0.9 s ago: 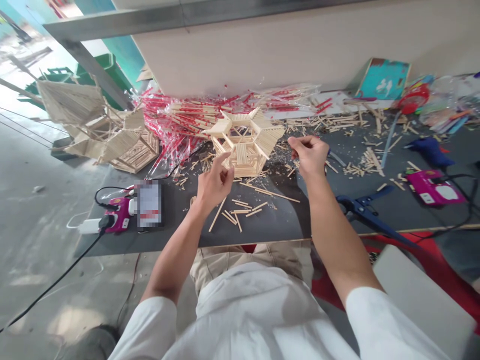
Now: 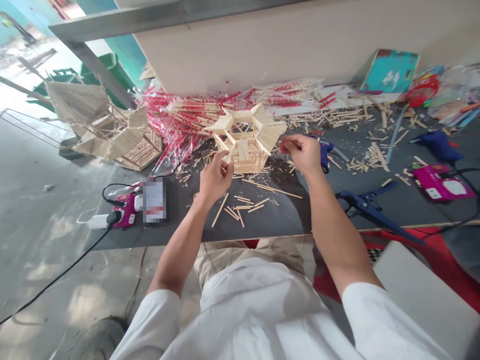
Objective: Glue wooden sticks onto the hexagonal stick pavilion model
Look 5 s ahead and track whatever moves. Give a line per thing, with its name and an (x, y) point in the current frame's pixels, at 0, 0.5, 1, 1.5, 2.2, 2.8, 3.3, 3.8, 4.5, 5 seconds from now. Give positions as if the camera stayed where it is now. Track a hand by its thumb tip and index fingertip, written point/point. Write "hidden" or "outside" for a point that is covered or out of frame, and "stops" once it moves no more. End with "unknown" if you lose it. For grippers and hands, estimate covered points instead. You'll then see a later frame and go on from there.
blue hot glue gun with orange trigger: (325, 151) (325, 151) (325, 151) (325, 151) (325, 151) (321, 149) (319, 148) (310, 139) (289, 116) (274, 123)
left hand: (232, 164)/(229, 153) (232, 165)/(228, 150) (247, 188)/(248, 186) (243, 192)/(245, 190) (243, 189)/(244, 190) (242, 199)/(242, 201) (242, 182)/(247, 183) (239, 171)/(242, 170) (238, 172)/(241, 172) (241, 174)/(242, 174)
right hand: (283, 141)/(283, 140) (290, 138)/(288, 137) (294, 132)/(303, 134) (277, 143)/(281, 139) (265, 152)/(268, 146) (298, 143)/(301, 140) (310, 156)/(322, 156) unknown

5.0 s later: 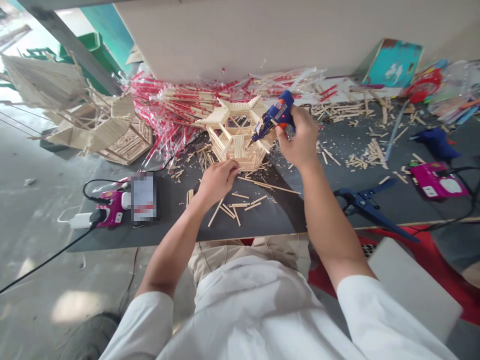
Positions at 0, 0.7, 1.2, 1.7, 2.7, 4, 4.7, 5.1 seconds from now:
blue hot glue gun with orange trigger: (275, 114) (274, 115) (273, 115) (284, 108) (282, 112) (311, 138) hidden hidden
left hand: (238, 170)/(239, 170) (238, 174)/(240, 173) (238, 174)/(241, 174) (238, 175)/(240, 176) (238, 173)/(239, 168) (251, 180)/(249, 179) (249, 174)/(244, 173) (248, 175)/(245, 174)
right hand: (275, 128)/(279, 107) (276, 127)/(279, 104) (276, 128)/(279, 104) (284, 124)/(290, 99) (285, 123)/(289, 96) (310, 142)/(323, 135) (281, 138)/(286, 134) (281, 138)/(288, 133)

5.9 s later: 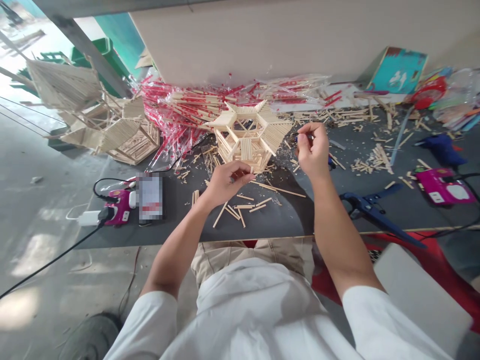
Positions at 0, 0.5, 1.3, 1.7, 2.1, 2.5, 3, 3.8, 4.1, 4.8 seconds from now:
short wooden stick: (248, 173) (249, 173) (249, 173) (246, 169) (244, 165) (249, 162) stops
left hand: (254, 177)/(250, 176) (254, 177)/(250, 176) (254, 176)/(249, 175) (250, 174)/(244, 171) (247, 169)/(242, 167) (241, 164)/(238, 172) (243, 166)/(236, 177) (244, 168)/(237, 179) stops
right hand: (300, 136)/(296, 129) (294, 137)/(291, 134) (286, 140)/(291, 139) (252, 182)/(250, 184) (246, 174)/(242, 179) (255, 162)/(253, 169) (259, 153)/(257, 163) (257, 154)/(254, 164) stops

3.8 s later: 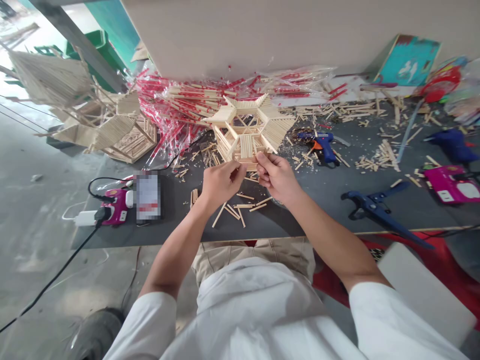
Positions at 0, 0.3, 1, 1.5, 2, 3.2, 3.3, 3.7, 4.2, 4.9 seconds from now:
short wooden stick: (248, 160) (248, 160) (247, 160) (246, 160) (247, 160) (248, 159) (248, 159) (249, 150) (248, 150) (248, 146)
left hand: (244, 166)/(237, 177) (245, 167)/(238, 178) (246, 167)/(239, 178) (247, 168)/(239, 179) (248, 169)/(239, 180) (245, 168)/(243, 169) (242, 166)/(242, 160) (242, 166)/(243, 149) stops
right hand: (257, 152)/(255, 162) (256, 152)/(255, 162) (254, 152)/(254, 162) (252, 152)/(254, 162) (251, 152)/(253, 161) (249, 166)/(250, 171) (248, 169)/(247, 157) (252, 165)/(253, 144) (249, 166)/(253, 143) (243, 161)/(251, 136)

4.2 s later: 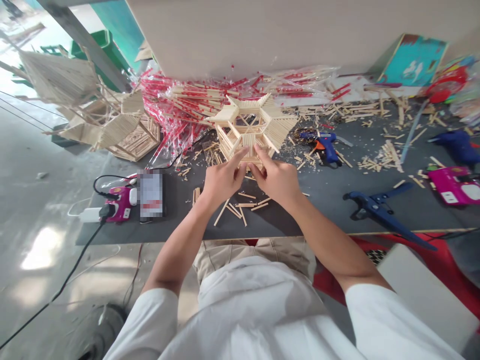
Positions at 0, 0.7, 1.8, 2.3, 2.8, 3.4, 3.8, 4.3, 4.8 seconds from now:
left hand: (243, 166)/(246, 148) (240, 168)/(245, 148) (236, 160)/(237, 149) (235, 158)/(233, 147) (235, 159)/(234, 146) stops
right hand: (252, 165)/(256, 142) (245, 161)/(253, 135) (340, 119)/(334, 120) (348, 116)/(333, 123) unknown

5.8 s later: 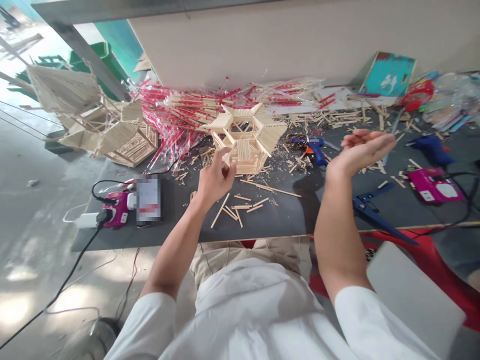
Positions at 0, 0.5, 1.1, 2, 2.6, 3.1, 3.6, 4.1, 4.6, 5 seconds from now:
blue hot glue gun with orange trigger: (313, 148) (313, 148) (330, 132) (290, 125) (283, 125) (280, 126) (280, 124) (287, 120) (287, 120) (283, 122)
right hand: (397, 136)/(371, 136) (301, 149)/(304, 140) (323, 148)/(328, 140) (288, 138)/(296, 123) (284, 136)/(288, 122) (281, 135)/(286, 121) (285, 136)/(287, 122) (287, 132)/(293, 114) (288, 131)/(293, 116) (286, 133)/(292, 120)

